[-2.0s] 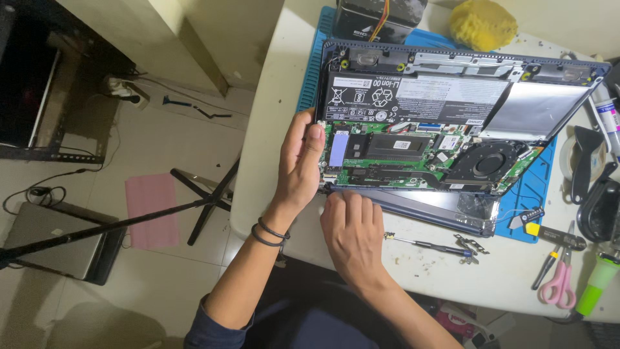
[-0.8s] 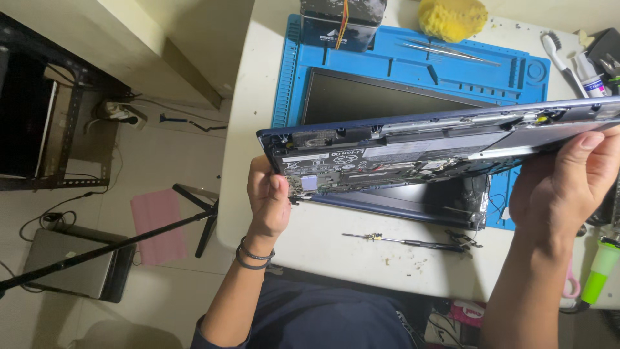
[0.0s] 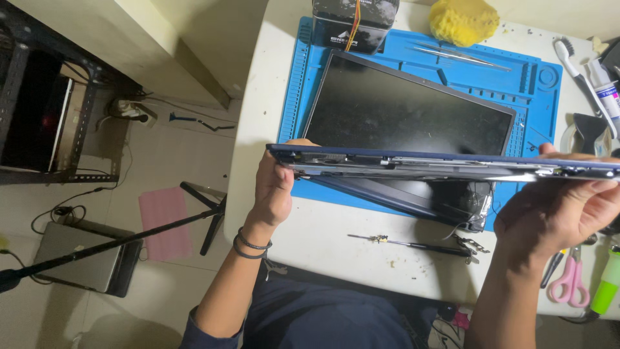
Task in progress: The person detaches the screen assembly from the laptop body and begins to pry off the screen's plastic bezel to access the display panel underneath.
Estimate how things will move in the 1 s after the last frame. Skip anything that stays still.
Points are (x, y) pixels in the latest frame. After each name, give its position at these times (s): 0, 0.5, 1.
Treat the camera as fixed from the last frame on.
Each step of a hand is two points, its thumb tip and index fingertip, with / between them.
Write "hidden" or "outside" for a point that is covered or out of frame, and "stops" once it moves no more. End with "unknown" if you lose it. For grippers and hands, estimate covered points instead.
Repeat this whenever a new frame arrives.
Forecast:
laptop body with exposed internals: (441, 167) (445, 132) (446, 153)
left hand: (282, 168)/(307, 146) (288, 168)/(299, 162) (291, 138)/(309, 136)
right hand: (605, 181)/(604, 163) (600, 105)/(584, 103) (602, 178)/(584, 176)

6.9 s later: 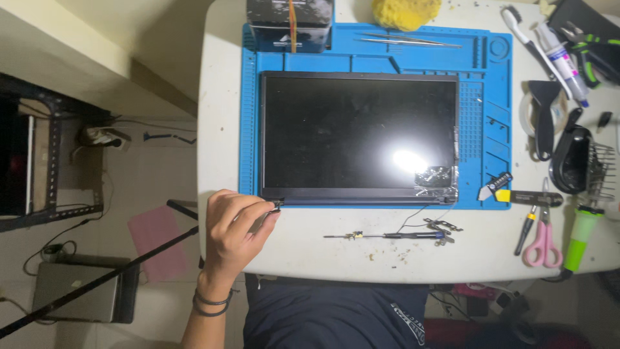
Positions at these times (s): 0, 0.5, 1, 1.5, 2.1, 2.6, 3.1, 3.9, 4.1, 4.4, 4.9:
laptop screen assembly: (359, 137) (354, 139) (356, 140) (359, 141) (360, 137) (359, 136) (365, 132) (358, 132) (356, 130) (354, 128) (353, 125)
long dark blue hinge cover strip: (360, 202) (360, 202) (360, 202) (360, 202) (382, 199) (381, 200) (379, 203) (365, 228) (363, 227) (361, 226) (364, 218)
left hand: (274, 210)/(274, 206) (275, 208)/(271, 207) (280, 210)/(278, 208) (279, 209)/(281, 206) (348, 194)/(373, 196) (366, 196)/(374, 196) (366, 199)/(376, 197) (367, 228)/(372, 228) (367, 230)/(371, 229) (364, 230)/(370, 228) (369, 222)/(372, 218)

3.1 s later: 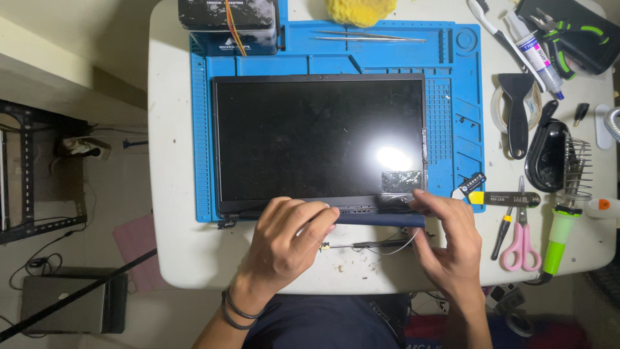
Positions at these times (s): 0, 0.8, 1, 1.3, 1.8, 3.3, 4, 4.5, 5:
laptop screen assembly: (320, 143) (317, 142) (316, 139) (315, 137) (313, 134) (306, 142) (307, 145) (307, 143) (314, 147)
long dark blue hinge cover strip: (341, 218) (322, 247) (319, 246) (317, 244) (318, 234) (314, 221) (303, 222) (403, 182) (456, 157)
left hand: (328, 214)/(335, 212) (328, 245)/(333, 246) (328, 247)/(332, 247) (325, 248)/(331, 246) (330, 239)/(331, 236) (232, 214)/(233, 212) (237, 220)/(232, 215) (236, 217)/(226, 200) (241, 217)/(244, 214)
right hand: (416, 222)/(418, 196) (373, 221)/(366, 213) (373, 213)/(366, 211) (372, 218)/(363, 207) (401, 232)/(379, 228) (351, 221)/(351, 211) (337, 215)/(331, 217) (450, 200)/(444, 190) (488, 212)/(484, 191)

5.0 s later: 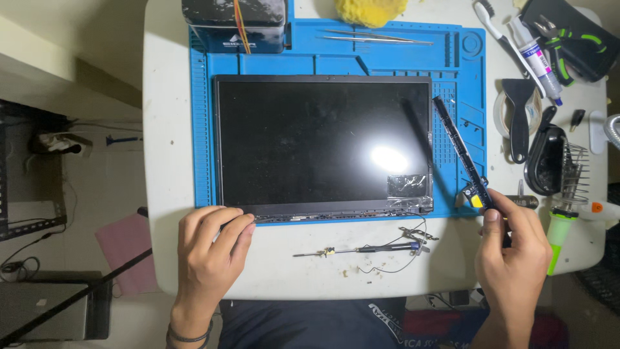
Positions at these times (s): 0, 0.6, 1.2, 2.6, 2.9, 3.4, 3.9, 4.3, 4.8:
long dark blue hinge cover strip: (465, 159) (480, 130) (459, 151) stops
left hand: (247, 220)/(250, 217) (248, 220)/(250, 218) (251, 229)/(249, 208) (267, 218)/(261, 206) (266, 218)/(260, 206) (205, 199)/(209, 192) (225, 186)/(214, 188) (219, 189)/(215, 189) (228, 214)/(214, 188)
right hand: (495, 213)/(491, 192) (495, 188)/(499, 162) (412, 209)/(409, 194) (359, 217)/(365, 199) (360, 219)/(363, 199) (376, 272)/(371, 246) (349, 228)/(350, 210) (309, 220)/(311, 197) (304, 220)/(307, 200)

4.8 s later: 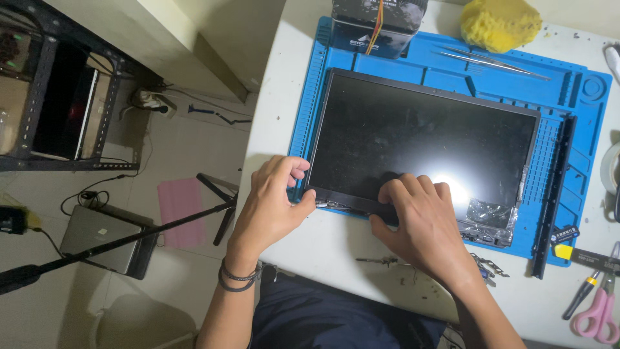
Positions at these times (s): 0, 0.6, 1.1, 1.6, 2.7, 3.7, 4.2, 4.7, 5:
left hand: (313, 195)/(306, 169) (307, 197)/(307, 166) (300, 198)/(310, 167) (299, 200)/(311, 167) (298, 196)/(314, 169) (464, 235)/(465, 218) (467, 234)/(463, 223) (478, 230)/(478, 231) (489, 237)/(492, 224)
right hand: (377, 220)/(384, 203) (365, 216)/(372, 204) (346, 202)/(349, 201) (347, 200)/(349, 202) (393, 216)/(392, 209) (506, 242)/(518, 234) (513, 239)/(523, 233) (519, 233)/(521, 247) (525, 238)/(521, 234)

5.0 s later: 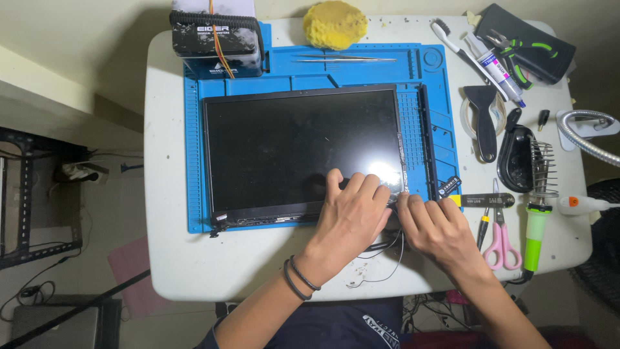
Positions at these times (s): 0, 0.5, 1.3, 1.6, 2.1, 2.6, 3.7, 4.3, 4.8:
laptop screen assembly: (305, 155) (303, 154) (305, 153) (305, 154) (303, 156) (303, 157) (300, 153) (287, 154) (297, 149)
left hand: (384, 209)/(382, 197) (384, 204)/(391, 194) (391, 195)/(394, 196) (390, 197)/(393, 198) (346, 219)/(348, 205) (218, 232)/(210, 215) (213, 230)/(214, 230) (200, 228)/(212, 231) (205, 225)/(205, 244)
right hand: (410, 201)/(407, 199) (425, 206)/(422, 200) (419, 202)/(417, 203) (419, 202)/(419, 208) (407, 208)/(412, 205) (401, 202)/(394, 198) (412, 235)/(378, 219) (356, 212)/(349, 202) (369, 227)/(367, 219)

